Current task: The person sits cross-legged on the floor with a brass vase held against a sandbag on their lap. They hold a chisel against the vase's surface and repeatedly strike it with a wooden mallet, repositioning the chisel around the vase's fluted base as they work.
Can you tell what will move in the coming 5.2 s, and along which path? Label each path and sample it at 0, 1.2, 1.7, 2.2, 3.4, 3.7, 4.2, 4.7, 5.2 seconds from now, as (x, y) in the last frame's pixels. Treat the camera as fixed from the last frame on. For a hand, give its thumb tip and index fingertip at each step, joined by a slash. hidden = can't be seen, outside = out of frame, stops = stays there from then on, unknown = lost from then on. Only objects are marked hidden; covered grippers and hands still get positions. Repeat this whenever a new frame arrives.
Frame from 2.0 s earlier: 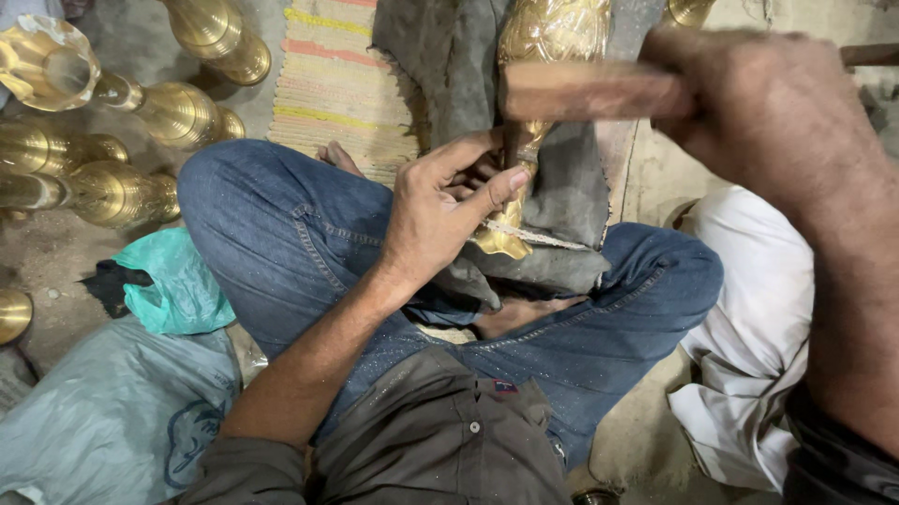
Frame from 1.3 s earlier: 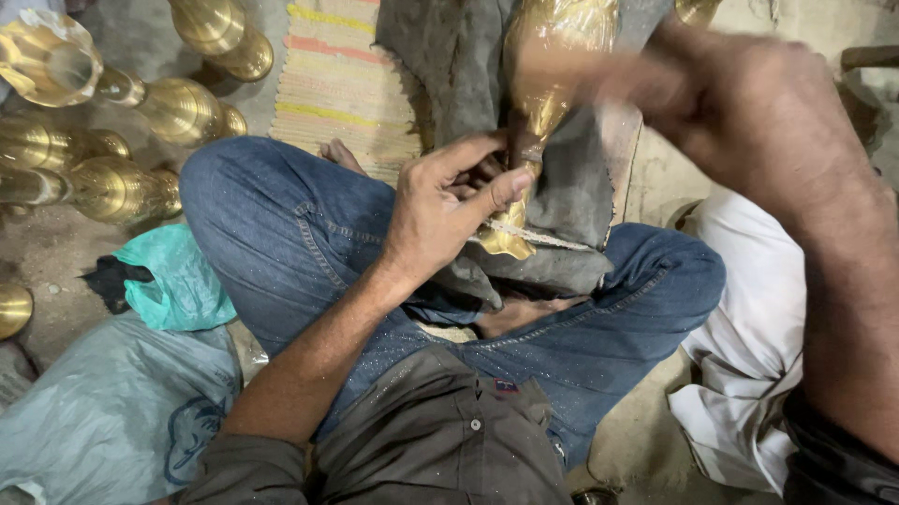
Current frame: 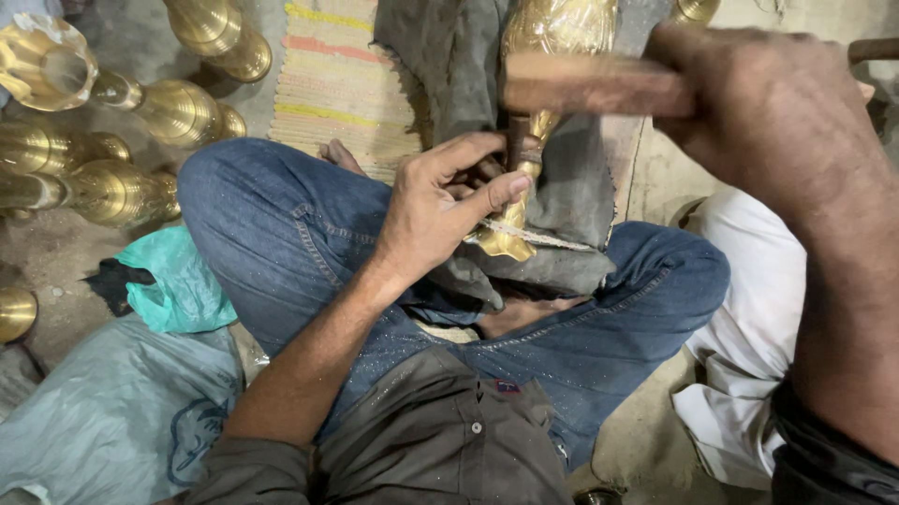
wooden mallet stick: (632, 87) (639, 145) (679, 116) (652, 121) (654, 7) (670, 23) (641, 25) (680, 93) (664, 142)
dark metal chisel: (515, 144) (567, 162) (572, 158) (554, 151) (531, 146) (505, 114) (440, 125) (582, 151) (592, 151)
engraved brass vase: (551, 50) (551, 50) (551, 50) (551, 50) (549, 75) (551, 72) (544, 70) (548, 85) (548, 85)
left hand: (522, 186)/(521, 143) (563, 201)/(560, 154) (564, 199)/(560, 160) (555, 189)/(540, 158) (539, 180)/(536, 131) (519, 151)/(517, 98) (463, 160)/(459, 122) (576, 185)/(584, 133) (582, 184)/(587, 136)
right hand: (657, 110)/(673, 60) (636, 175)/(663, 130) (683, 157)/(715, 118) (656, 161)/(682, 117) (603, 29)/outside (602, 44)/outside (567, 50)/outside (630, 143)/(680, 116) (649, 187)/(687, 155)

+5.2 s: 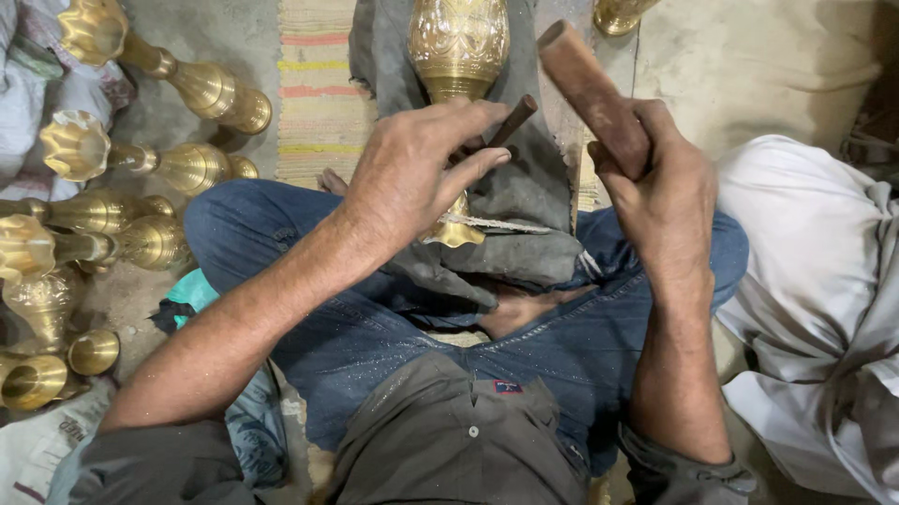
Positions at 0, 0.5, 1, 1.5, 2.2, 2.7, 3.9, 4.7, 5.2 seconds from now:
wooden mallet stick: (601, 107) (604, 132) (652, 124) (623, 151) (604, 171) (667, 156) (612, 188) (615, 175) (691, 125)
dark metal chisel: (506, 129) (508, 124) (512, 133) (515, 137) (519, 144) (509, 152) (515, 153) (499, 159) (494, 157)
left hand: (503, 163)/(499, 116) (508, 158)/(505, 117) (507, 164)/(504, 124) (509, 170)/(508, 131) (505, 176)/(510, 134) (498, 184)/(504, 136) (504, 185)/(508, 147) (487, 193)/(500, 145) (485, 186)/(495, 140)
right hand: (597, 155)/(627, 115) (602, 173)/(631, 153) (604, 172)/(632, 146) (602, 205)/(621, 168) (602, 216)/(615, 191) (601, 196)/(632, 181) (591, 217)/(618, 190) (602, 199)/(629, 190) (609, 186)/(641, 171)

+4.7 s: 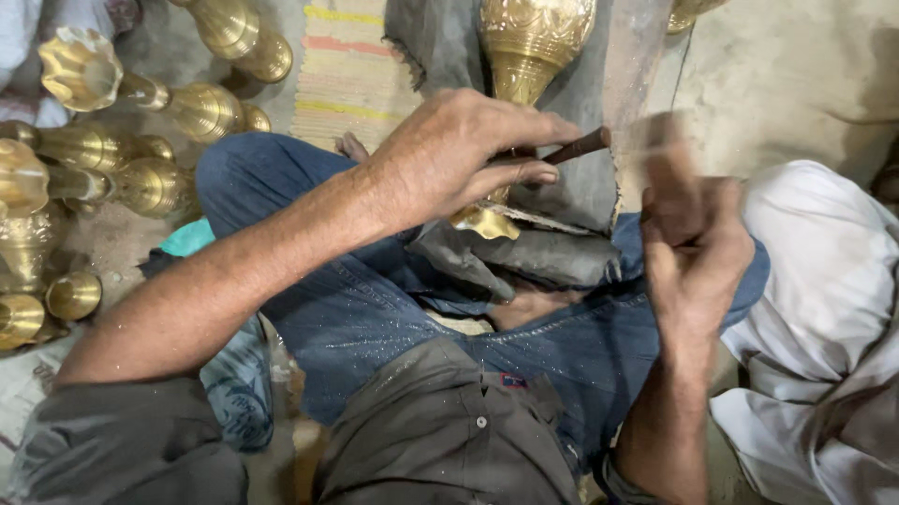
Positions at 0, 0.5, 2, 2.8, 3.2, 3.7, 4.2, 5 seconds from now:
wooden mallet stick: (673, 182) (774, 142) (701, 171) (772, 134) (715, 166) (785, 158) (745, 184) (659, 123)
dark metal chisel: (570, 150) (565, 147) (559, 153) (551, 150) (553, 157) (543, 165) (536, 164) (477, 143)
left hand: (551, 185)/(573, 135) (550, 177)/(568, 129) (540, 180)/(564, 134) (534, 184)/(564, 135) (534, 190)/(564, 139) (526, 194)/(556, 142) (521, 199)/(555, 149) (478, 166)/(493, 122)
right hand: (653, 205)/(684, 200) (669, 193)/(707, 182) (679, 197)/(706, 185) (681, 195)/(719, 184) (698, 209)/(729, 190) (692, 185)/(743, 169) (702, 207)/(729, 207) (648, 149)/(697, 110)

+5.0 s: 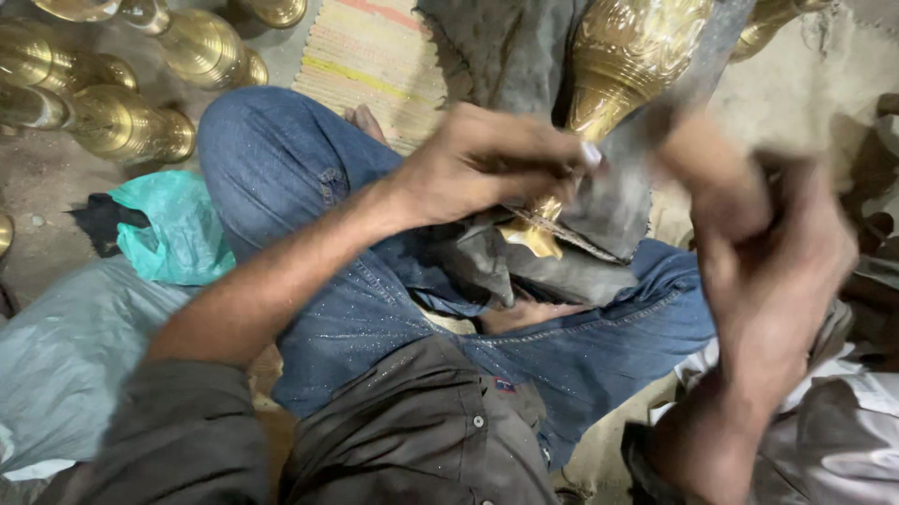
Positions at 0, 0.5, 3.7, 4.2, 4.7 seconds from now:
wooden mallet stick: (719, 180) outside (670, 21) (665, 42) (661, 62)
dark metal chisel: (565, 167) (425, 152) (537, 129) (541, 142) (546, 144)
engraved brass vase: (618, 76) (619, 65) (657, 103) stops
left hand: (560, 189)/(588, 151) (444, 164)/(438, 129) (558, 158)/(543, 137) (558, 164)/(539, 136) (565, 172)/(545, 149)
right hand: (704, 200)/(758, 176) (639, 72)/outside (748, 52)/(779, 52) unknown

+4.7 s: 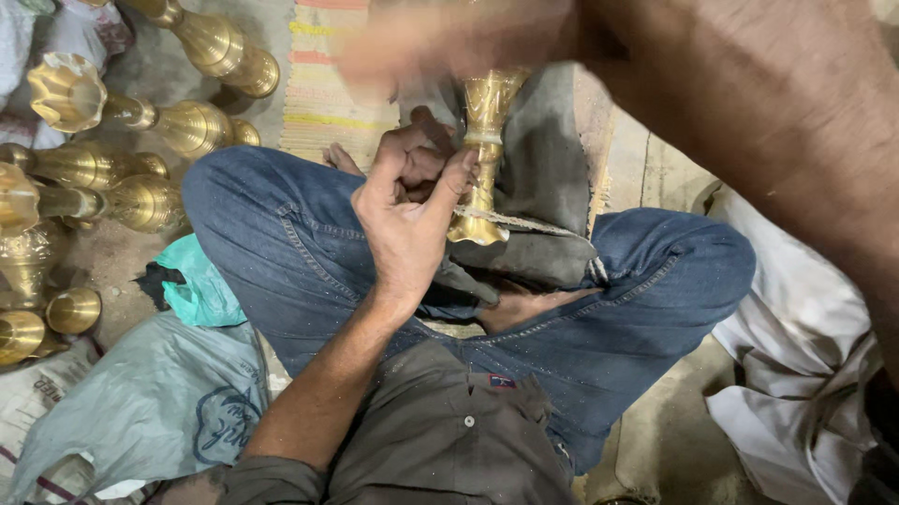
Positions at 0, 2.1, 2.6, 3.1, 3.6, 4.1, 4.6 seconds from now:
wooden mallet stick: (492, 34) (569, 47) (583, 94) (593, 97) (582, 104) (602, 139) (615, 133)
dark metal chisel: (438, 136) (457, 137) (461, 153) (468, 153) (472, 155) hidden hidden
left hand: (466, 158)/(438, 141) (480, 163)/(457, 147) (485, 167)/(460, 158) (488, 173)/(463, 165) (491, 174)/(471, 167) (492, 180)/(472, 165) (499, 182)/(477, 170)
right hand: (598, 46)/(627, 38) (640, 75)/(678, 66) (673, 75)/(682, 50) (701, 108)/(709, 100) (666, 114)/(688, 88) (687, 127)/(702, 113) (690, 155)/(714, 144)

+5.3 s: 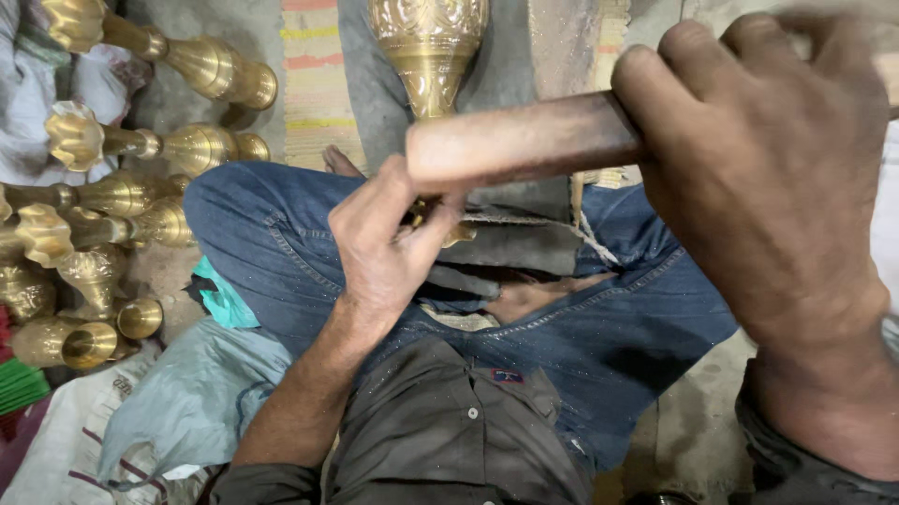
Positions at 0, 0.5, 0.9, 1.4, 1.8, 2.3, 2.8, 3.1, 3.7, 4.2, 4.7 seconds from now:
wooden mallet stick: (562, 137) (572, 138) outside (580, 17) (544, 38) (497, 66) (544, 51) (547, 4) (547, 5) (534, 52) (533, 28)
dark metal chisel: hidden hidden (338, 171) (290, 198) (384, 112) (411, 141) (418, 131) (418, 118) (419, 115) (420, 120) (415, 108)
engraved brass vase: (430, 59) (430, 59) (430, 59) (420, 15) (382, 24) (280, 49) stops
left hand: (459, 189)/(434, 171) (465, 189)/(436, 172) (376, 175)/(350, 164) (319, 197)/(307, 182) (408, 140)/(379, 90) (431, 144)/(396, 117) (435, 145)/(397, 105) (436, 147)/(401, 107) (434, 150)/(402, 99) stops
right hand: (654, 115)/(661, 97) (647, 135)/(659, 103) (566, 21)/(622, 10) outside unknown

